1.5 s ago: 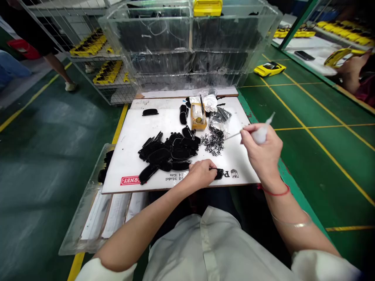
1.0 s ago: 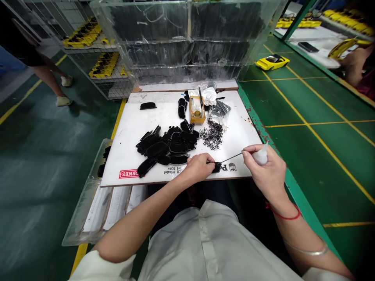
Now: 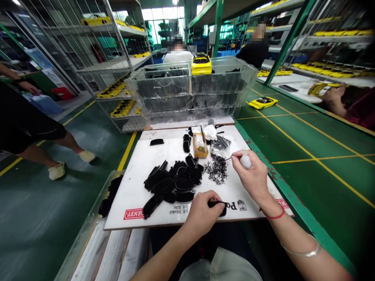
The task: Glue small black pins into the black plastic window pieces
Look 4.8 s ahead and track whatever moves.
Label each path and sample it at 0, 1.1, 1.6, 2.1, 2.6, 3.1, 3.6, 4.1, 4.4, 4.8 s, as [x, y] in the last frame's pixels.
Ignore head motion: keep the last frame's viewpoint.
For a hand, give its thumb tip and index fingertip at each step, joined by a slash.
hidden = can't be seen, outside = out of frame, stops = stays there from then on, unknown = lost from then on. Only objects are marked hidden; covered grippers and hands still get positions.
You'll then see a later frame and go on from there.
white glue bottle: [246, 161] [228, 198] [227, 200] [227, 202] [234, 206] [236, 201] [238, 189] [229, 187] [235, 192] [236, 197]
black plastic window piece: [218, 208] [208, 206] [204, 204] [200, 203] [202, 209] [206, 206] [184, 176] [203, 189] [212, 194] [214, 196]
thin black rod: [227, 159] [208, 200] [206, 200] [204, 201] [202, 202] [206, 199] [184, 170] [203, 182] [211, 186] [213, 188]
left hand: [222, 205]/[222, 206] [209, 204]/[212, 201] unknown
right hand: [234, 158]/[234, 156] [214, 199]/[212, 199] unknown

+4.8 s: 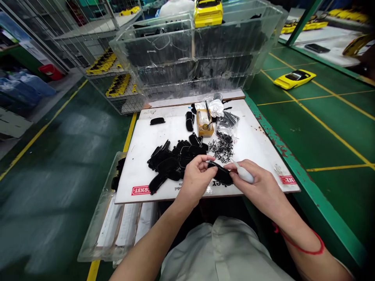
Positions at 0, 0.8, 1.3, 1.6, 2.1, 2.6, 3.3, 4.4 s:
black plastic window piece: [220, 174] [220, 174] [217, 171] [217, 171] [216, 172] [218, 172] [218, 172] [201, 161]
left hand: [218, 168]/[215, 160] [218, 168]/[214, 158] [226, 173]/[218, 160] [224, 173]/[216, 159] [224, 173]/[214, 156] [225, 175]/[215, 158] [224, 174]/[215, 158] [205, 160]/[202, 149]
right hand: [233, 173]/[225, 167] [234, 175]/[224, 169] [233, 173]/[227, 171] [232, 172]/[227, 170] [231, 173]/[226, 170] [230, 172]/[228, 170] [230, 174]/[227, 170] [229, 166]/[224, 158]

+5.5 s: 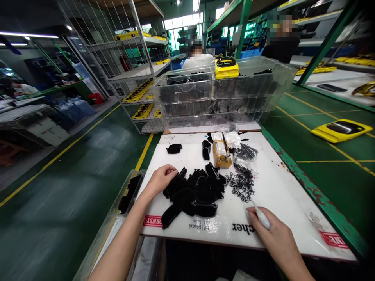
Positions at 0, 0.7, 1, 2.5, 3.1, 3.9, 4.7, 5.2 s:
white glue bottle: [263, 219] [266, 215] [268, 219] [277, 232] [278, 226] [271, 223] [275, 219] [249, 200]
black plastic window piece: [205, 210] [210, 206] [233, 220] [240, 219] [246, 221] [240, 220] [236, 225] [234, 245]
left hand: [177, 171]/[177, 173] [211, 216]/[210, 187] [234, 232]/[227, 196] [250, 226]/[241, 212] [254, 228]/[243, 213] [251, 226]/[242, 215] [247, 227]/[238, 216] [244, 242]/[234, 233]
right hand: [251, 212]/[249, 212] [248, 210]/[244, 203] [248, 216]/[244, 209] [259, 228]/[255, 225] [261, 227]/[261, 228] [256, 225]/[251, 221] [258, 215]/[254, 213] [248, 203]/[246, 199]

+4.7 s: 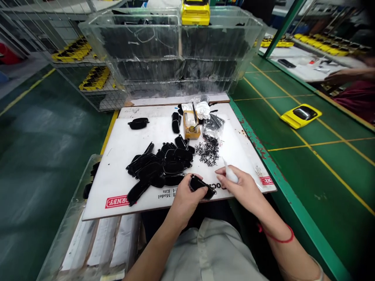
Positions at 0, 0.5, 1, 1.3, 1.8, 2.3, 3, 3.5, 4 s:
white glue bottle: [231, 176] [213, 165] [223, 163] [229, 172] [234, 176] [234, 180] [230, 179] [229, 179] [227, 187]
black plastic window piece: [202, 187] [201, 203] [205, 200] [206, 190] [205, 190] [209, 194] [202, 192] [203, 192] [208, 190]
small black pin: hidden hidden hidden [216, 178] [216, 180] [217, 185] [213, 184] [214, 186] hidden
left hand: [209, 187]/[203, 180] [206, 199]/[199, 194] [204, 185]/[206, 193] [218, 182]/[218, 182] [213, 185]/[215, 190] [213, 189]/[215, 193] [209, 190]/[212, 192] [214, 190]/[213, 191] [209, 191]/[204, 180]
right hand: [219, 176]/[216, 174] [212, 167]/[211, 164] [213, 166]/[215, 170] [216, 174]/[218, 176] [219, 179]/[218, 178] [218, 183]/[219, 185] [216, 183]/[216, 185] [215, 184]/[217, 186] [213, 185]/[213, 184]

